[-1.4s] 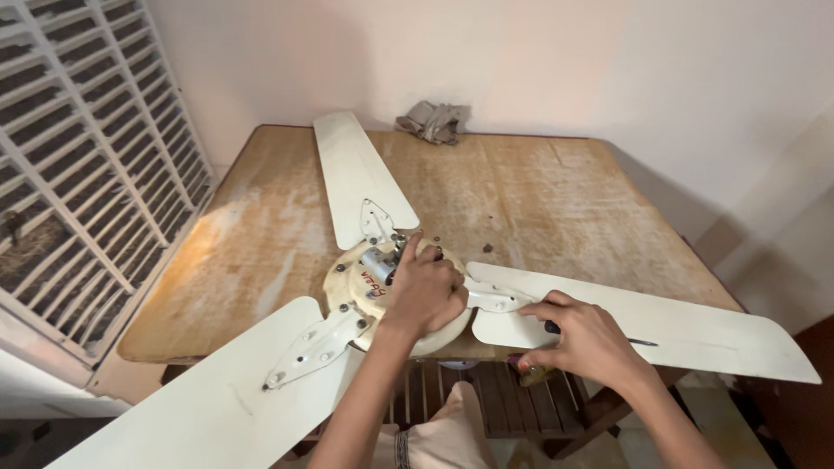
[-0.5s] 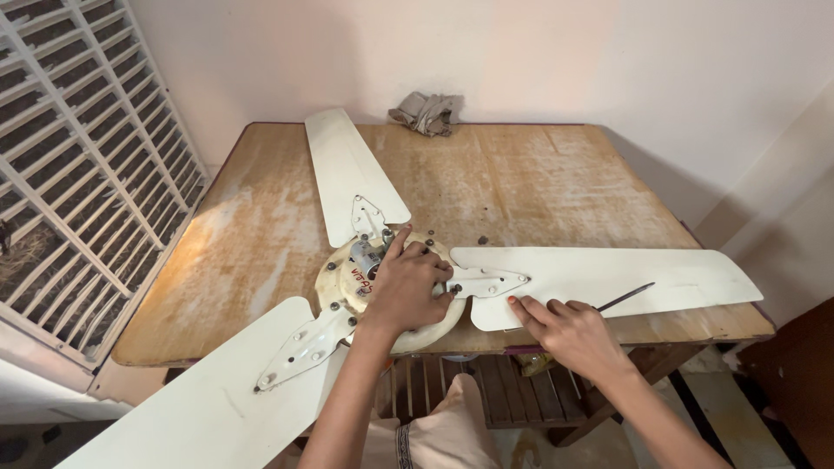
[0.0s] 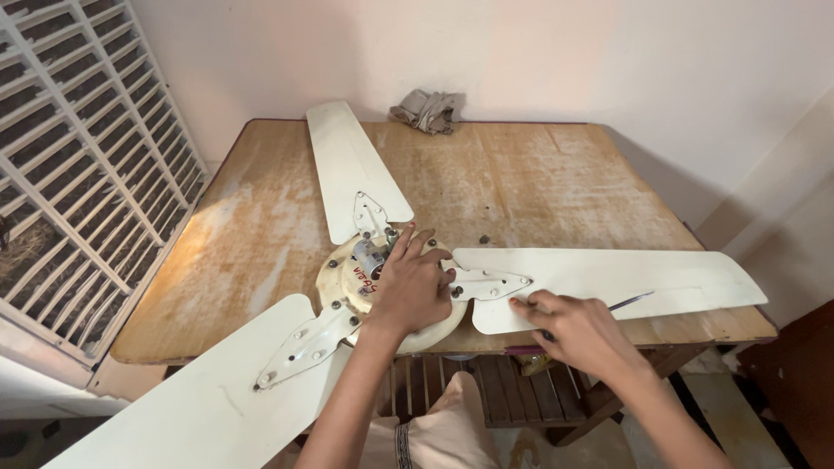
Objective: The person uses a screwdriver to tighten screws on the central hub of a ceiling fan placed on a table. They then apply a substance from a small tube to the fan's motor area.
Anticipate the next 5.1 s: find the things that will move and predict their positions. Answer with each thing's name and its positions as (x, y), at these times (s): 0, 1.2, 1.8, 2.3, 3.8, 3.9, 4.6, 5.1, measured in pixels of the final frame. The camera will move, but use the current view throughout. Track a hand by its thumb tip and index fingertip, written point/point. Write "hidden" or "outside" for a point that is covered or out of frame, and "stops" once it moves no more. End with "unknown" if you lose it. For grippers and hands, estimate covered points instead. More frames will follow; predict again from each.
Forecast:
black-handled screwdriver: (589, 318) (489, 290) (485, 284) (517, 241) (486, 241) stops
small dark screw: (457, 290) (447, 286) (449, 286) (445, 289) (450, 291) (450, 292) (447, 292) (459, 317)
left hand: (443, 285)/(445, 290) (443, 291)/(446, 283) (454, 298)/(448, 285) (432, 292)/(444, 282) (437, 280)/(433, 266) (436, 280)/(434, 268) (439, 285)/(441, 280) (437, 289)/(443, 282)
right hand: (540, 330)/(514, 305) (473, 295)/(455, 284) (481, 291)/(462, 280) (504, 257)/(492, 228) (476, 243)/(479, 218) (475, 242)/(478, 217) (476, 246)/(479, 222) (479, 248)/(488, 230)

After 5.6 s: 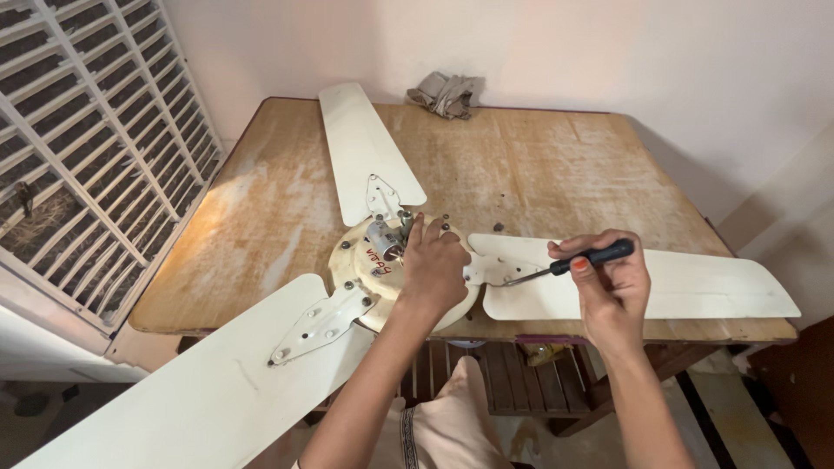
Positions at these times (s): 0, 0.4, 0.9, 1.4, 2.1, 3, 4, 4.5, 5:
white three-blade ceiling fan: (396, 272) (399, 273) (402, 274) (408, 271) (406, 274) (414, 273) stops
black-handled screwdriver: (576, 262) (540, 296) (591, 296) (587, 289) (536, 322) (578, 324) (556, 379) (568, 378) (595, 319)
small dark screw: (481, 306) (481, 306) (481, 306) (481, 306) hidden hidden (493, 335) (499, 340) (541, 326)
left hand: (454, 280)/(465, 269) (459, 270)/(467, 258) (475, 278)/(471, 258) (475, 307)/(472, 256) (481, 291)/(471, 249) (489, 345)/(470, 316) (478, 332)/(463, 303) (488, 337)/(457, 287) (523, 322)/(529, 259)
right hand: (575, 259)/(593, 247) (529, 301)/(515, 290) (567, 313)/(531, 279) (566, 302)/(536, 266) (506, 337)/(498, 322) (542, 320)/(533, 297) (511, 347)/(506, 327) (519, 348)/(512, 334) (540, 327)/(531, 310)

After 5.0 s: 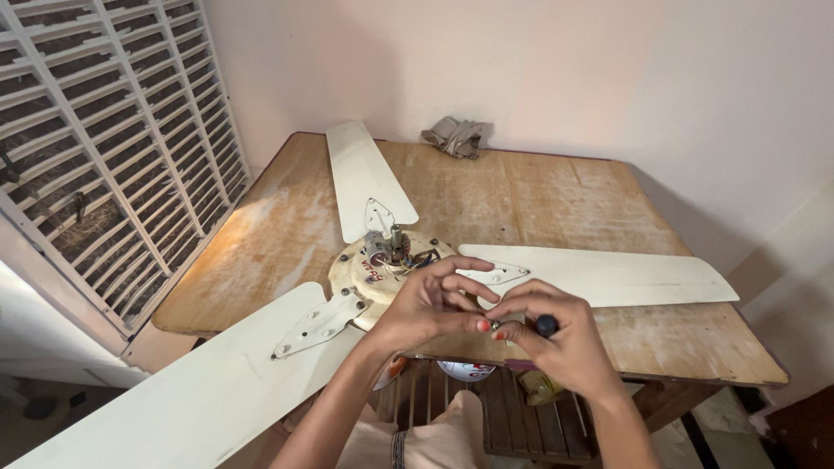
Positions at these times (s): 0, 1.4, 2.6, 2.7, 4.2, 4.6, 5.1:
black-handled screwdriver: (546, 326) (565, 290) (499, 286) (497, 287) (497, 292) (496, 291) (480, 284)
small dark screw: (494, 326) (540, 281) (463, 275) (461, 277) (448, 287) stops
left hand: (482, 325)/(492, 271) (521, 335)/(512, 341) (501, 308)/(514, 309) (500, 305)/(515, 310) (495, 319)/(511, 326) (499, 328)/(513, 327) (440, 291)/(452, 274)
right hand: (499, 332)/(491, 315) (544, 284)/(546, 275) (467, 283)/(465, 271) (466, 286)/(464, 272) (476, 295)/(450, 283) (473, 295)/(459, 290) (459, 294)/(457, 286)

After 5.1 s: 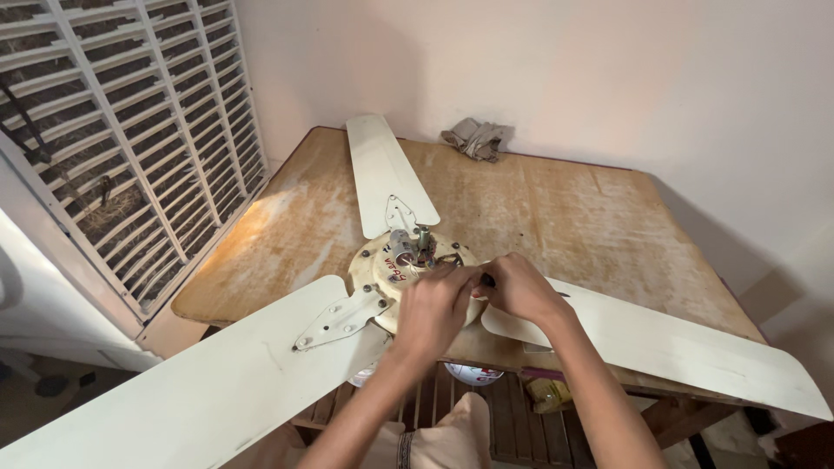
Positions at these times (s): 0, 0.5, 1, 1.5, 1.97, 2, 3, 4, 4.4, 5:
black-handled screwdriver: (502, 283) (498, 279) (501, 277) (502, 274) (523, 242) (525, 242) (511, 236) (502, 230) (500, 233) (505, 236)
left hand: (464, 288)/(476, 271) (469, 289)/(466, 279) (471, 286)/(471, 275) (469, 284)/(472, 276) (464, 285)/(466, 283) (464, 285)/(466, 283) (469, 283)/(467, 275) (469, 283)/(468, 277) (464, 255)/(467, 237) (477, 286)/(478, 276)
right hand: (481, 292)/(479, 283) (487, 293)/(480, 282) (487, 283)/(477, 278) (489, 282)/(482, 274) (527, 273)/(506, 240) (530, 272)/(510, 240) (501, 238)/(512, 214) (487, 237)/(499, 215) (487, 236)/(500, 213) (491, 242)/(506, 220)

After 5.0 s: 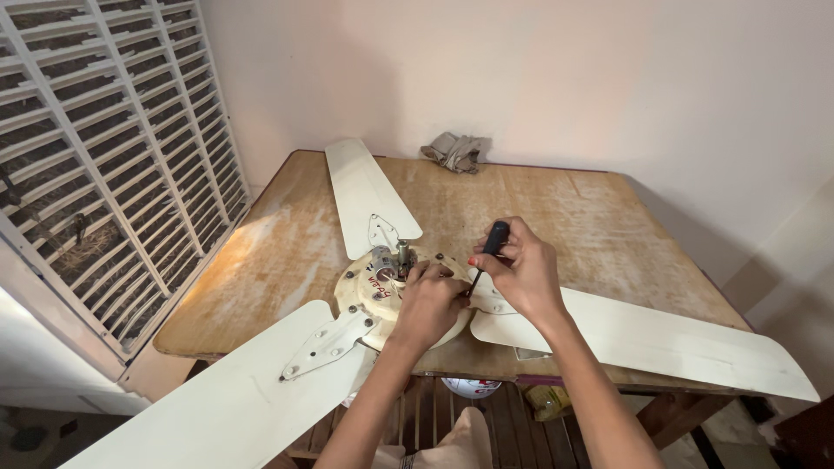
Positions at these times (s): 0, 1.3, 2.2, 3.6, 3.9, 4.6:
black-handled screwdriver: (489, 251) (530, 292) (533, 315) (490, 440) (495, 427) (484, 435)
small dark screw: (467, 296) hidden hidden (443, 426) (453, 417) (448, 406)
left hand: (466, 304)/(467, 293) (459, 317)/(462, 306) (455, 356)/(458, 342) (433, 424)/(440, 414) (444, 409)/(450, 399) (441, 405)/(446, 393)
right hand: (476, 259)/(488, 236) (526, 283)/(540, 260) (512, 317)/(512, 294) (459, 439)/(455, 425) (465, 421)/(464, 414) (456, 419)/(457, 397)

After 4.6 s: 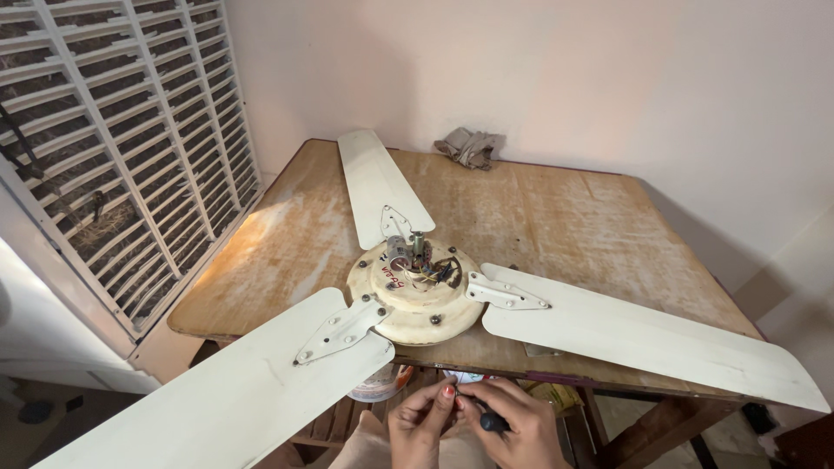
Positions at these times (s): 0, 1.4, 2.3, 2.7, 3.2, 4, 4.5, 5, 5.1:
black-handled screwdriver: (491, 421) (551, 252) (543, 252) (534, 251) (529, 250) (515, 239) (507, 234) (497, 234) (499, 233)
small dark screw: (456, 392) (479, 288) (480, 289) (473, 288) (476, 284) (473, 280) stops
left hand: (448, 392)/(453, 381) (460, 302)/(479, 283) (461, 297)/(479, 283) (462, 293)/(476, 290) (472, 289)/(474, 278) (466, 287)/(472, 281) (466, 286)/(472, 276) stops
right hand: (464, 404)/(467, 384) (543, 242)/(553, 227) (535, 241)/(546, 229) (527, 238)/(539, 227) (521, 239)/(532, 228) (503, 232)/(511, 218) (494, 232)/(502, 216) (488, 242)/(489, 232) (489, 239)/(491, 229)

